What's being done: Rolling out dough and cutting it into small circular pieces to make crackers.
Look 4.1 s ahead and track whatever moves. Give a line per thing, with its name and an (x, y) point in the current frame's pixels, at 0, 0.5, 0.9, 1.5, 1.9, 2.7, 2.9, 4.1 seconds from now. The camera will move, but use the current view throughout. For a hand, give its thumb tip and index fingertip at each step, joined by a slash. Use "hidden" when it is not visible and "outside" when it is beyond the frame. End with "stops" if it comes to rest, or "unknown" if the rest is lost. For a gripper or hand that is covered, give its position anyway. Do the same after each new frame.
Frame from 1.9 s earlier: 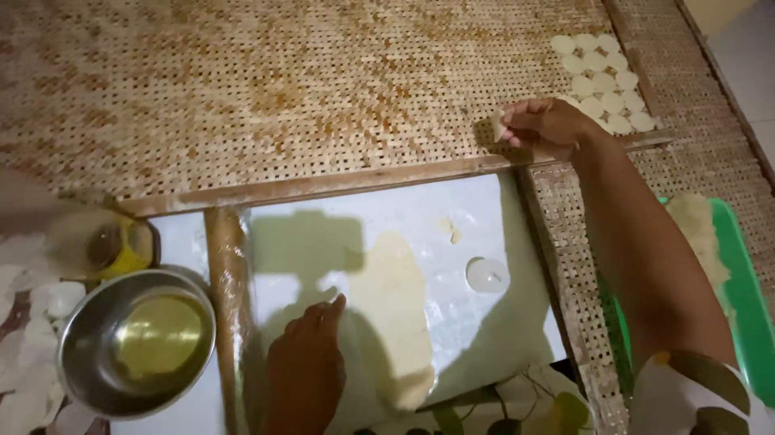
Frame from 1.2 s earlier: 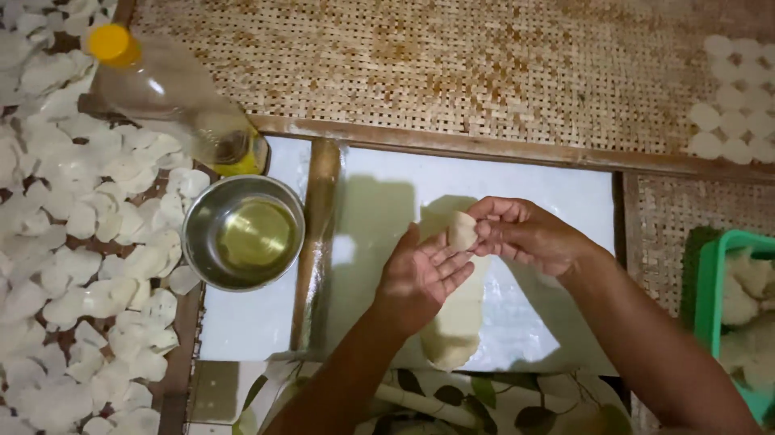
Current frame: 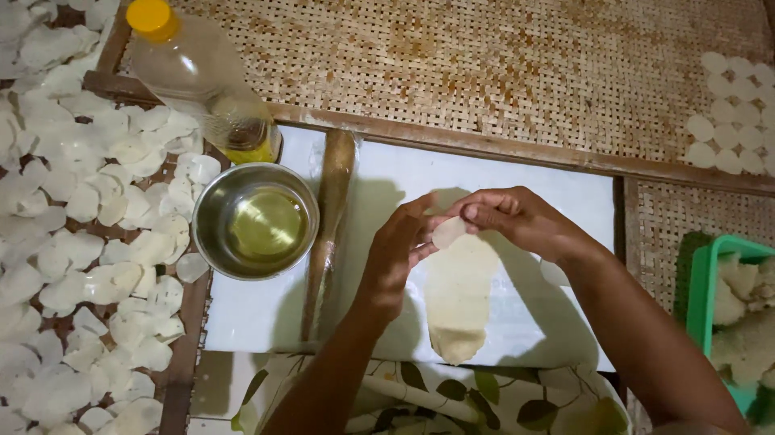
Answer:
round dough piece: (448, 232) (452, 232) (449, 235) (489, 210) (642, 101) (674, 100) (676, 101) hidden
left hand: (420, 211)/(436, 199) (422, 212)/(442, 202) (428, 212)/(449, 207) (426, 214)/(443, 200) (395, 237)/(406, 229) (347, 287)/(355, 275) (345, 292)/(353, 275) (390, 230)/(402, 226)
right hand: (469, 208)/(450, 211) (470, 223)/(461, 213) (466, 225)/(460, 217) (507, 200)/(497, 196) (669, 85)/(658, 89) (703, 84)/(698, 90) (705, 89)/(700, 93) (717, 151)/(700, 163)

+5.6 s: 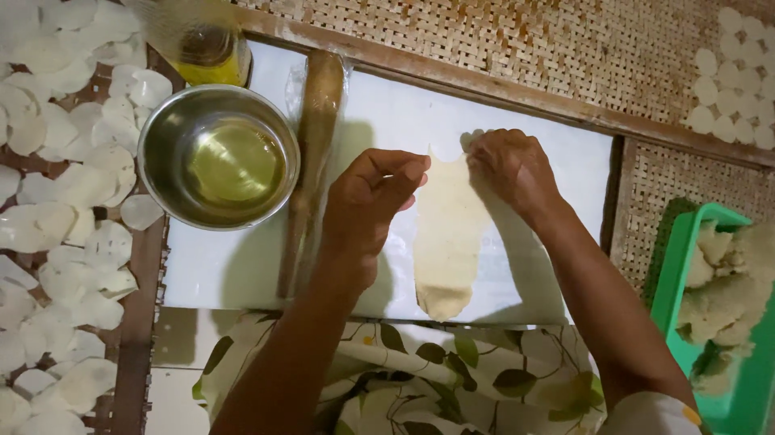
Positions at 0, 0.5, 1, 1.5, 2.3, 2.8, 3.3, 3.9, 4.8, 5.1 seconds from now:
round dough piece: hidden (481, 174) (486, 172) (496, 167) (497, 163) (616, 158) (670, 252) (637, 216) (632, 210) (628, 202)
left hand: (422, 168)/(418, 163) (427, 175)/(420, 166) (447, 194)/(445, 183) (456, 207)/(460, 198) (478, 153)/(471, 142) (566, 138)/(558, 88) (617, 216)/(672, 162) (576, 183)/(631, 145) (582, 192)/(623, 158) (570, 191)/(624, 159)
right hand: (477, 157)/(473, 151) (482, 166)/(472, 161) (508, 169)/(498, 162) (515, 159)/(506, 155) (510, 186)/(502, 174) (579, 224)/(591, 182) (680, 204)/(654, 166) (620, 211)/(631, 184) (633, 193)/(615, 179) (619, 197)/(616, 180)

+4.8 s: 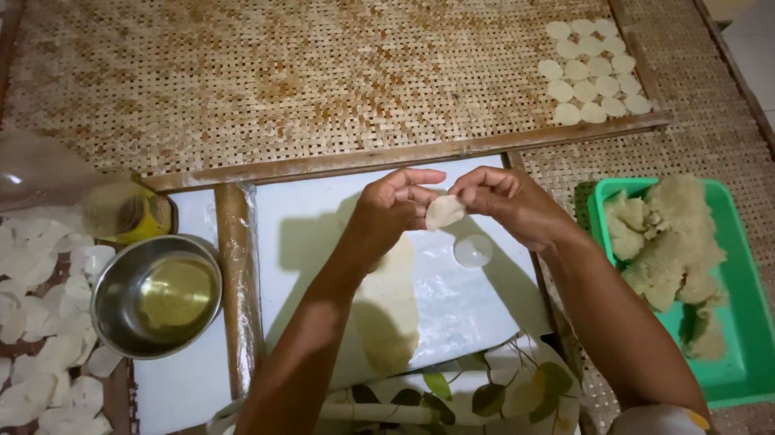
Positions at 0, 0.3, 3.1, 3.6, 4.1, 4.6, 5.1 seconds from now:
round dough piece: (444, 211) (442, 208) hidden (520, 54) stops
small white plastic round cutter: (472, 250) (472, 250) (472, 250) (472, 250) (379, 249) (340, 253) (342, 249)
left hand: (418, 211)/(438, 177) (412, 214)/(438, 177) (297, 325)/(291, 313) (189, 303)/(176, 279) (162, 297)/(143, 279) (150, 297)/(135, 277) (157, 304)/(132, 280)
right hand: (463, 197)/(453, 191) (462, 203)/(456, 191) (543, 115)/(545, 108) (495, 276)/(476, 234) (392, 267)/(366, 230) (351, 270)/(320, 242) (347, 264)/(327, 237)

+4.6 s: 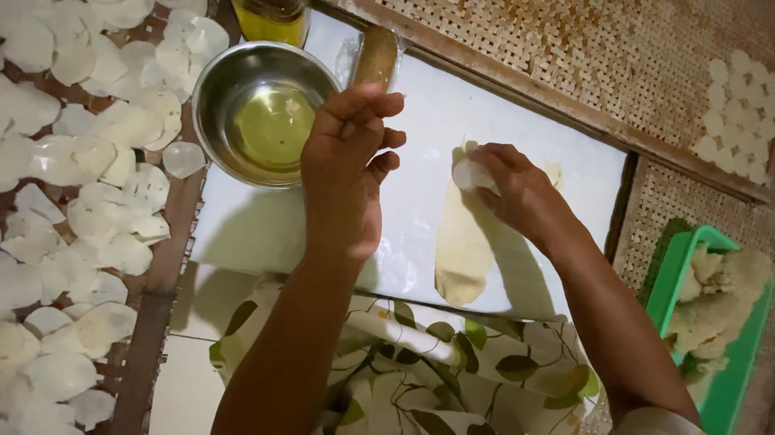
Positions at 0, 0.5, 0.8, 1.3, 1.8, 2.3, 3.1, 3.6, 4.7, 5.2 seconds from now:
small white plastic round cutter: (472, 173) (474, 169) (475, 170) (524, 139) (531, 203) (506, 199) (510, 192) (518, 195) (590, 190) (590, 190)
left hand: (376, 125)/(371, 94) (383, 138)/(374, 97) (391, 145)/(382, 98) (400, 152)/(392, 111) (397, 144)/(388, 105) (398, 153)/(394, 110) (404, 167)/(394, 118) (408, 170)/(399, 120) (415, 174)/(405, 124) (416, 175)/(407, 124)
right hand: (483, 197)/(472, 153) (482, 189)/(478, 152) (487, 189)/(473, 156) (525, 158)/(521, 116) (528, 225)/(530, 178) (510, 220)/(502, 178) (513, 213)/(497, 180) (509, 217)/(506, 180) (492, 176)/(500, 172) (511, 151)/(507, 153)

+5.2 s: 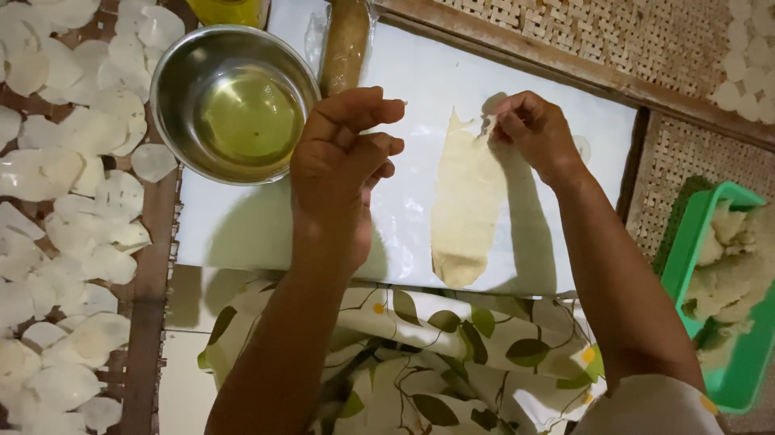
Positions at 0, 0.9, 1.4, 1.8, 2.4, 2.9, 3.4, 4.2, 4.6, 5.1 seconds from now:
round dough piece: (460, 146) (460, 146) (460, 146) (460, 146) (460, 146) (460, 146) (460, 146) (449, 153) (446, 155) (453, 161)
small dough scrap: (487, 126) (445, 124) (396, 165) (400, 178) (400, 178) (400, 178) (400, 178) hidden hidden hidden
tiny dough scrap: hidden hidden (516, 150) (502, 151) (491, 151) (517, 121) (519, 117) (503, 103) stops
left hand: (386, 153)/(371, 99) (383, 156)/(371, 102) (382, 156)/(367, 104) (387, 158)/(375, 106) (391, 161)/(379, 110) (388, 161)/(379, 107) (389, 159)/(381, 108) (392, 156)/(383, 103) stops
right hand: (500, 114)/(496, 116) (446, 120)/(447, 115) (391, 171)/(399, 185) (485, 138)/(491, 145) (490, 153)/(498, 142) (526, 122)/(519, 116) (526, 113)/(518, 109) (459, 152)/(461, 142) (454, 146)/(447, 132) (475, 164)/(470, 148)

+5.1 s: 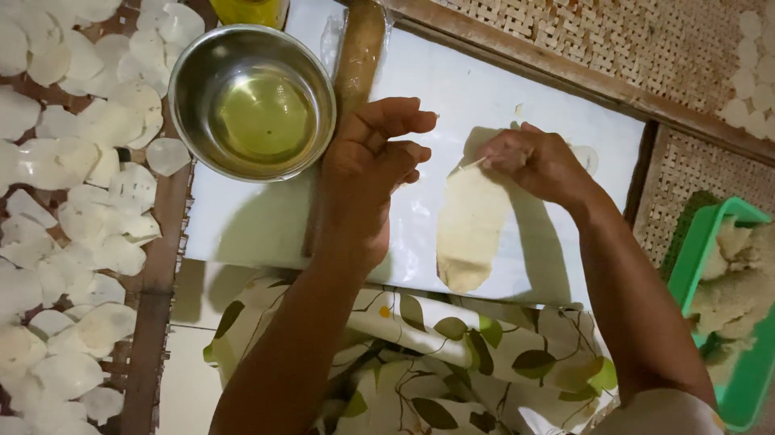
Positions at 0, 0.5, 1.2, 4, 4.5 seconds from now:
round dough piece: (469, 167) (497, 140) (467, 163) outside outside
left hand: (413, 160)/(410, 108) (441, 174)/(443, 133) (440, 148)/(432, 135) unknown
right hand: (490, 171)/(485, 155) (502, 136)/(501, 132) (473, 186)/(469, 177) outside outside

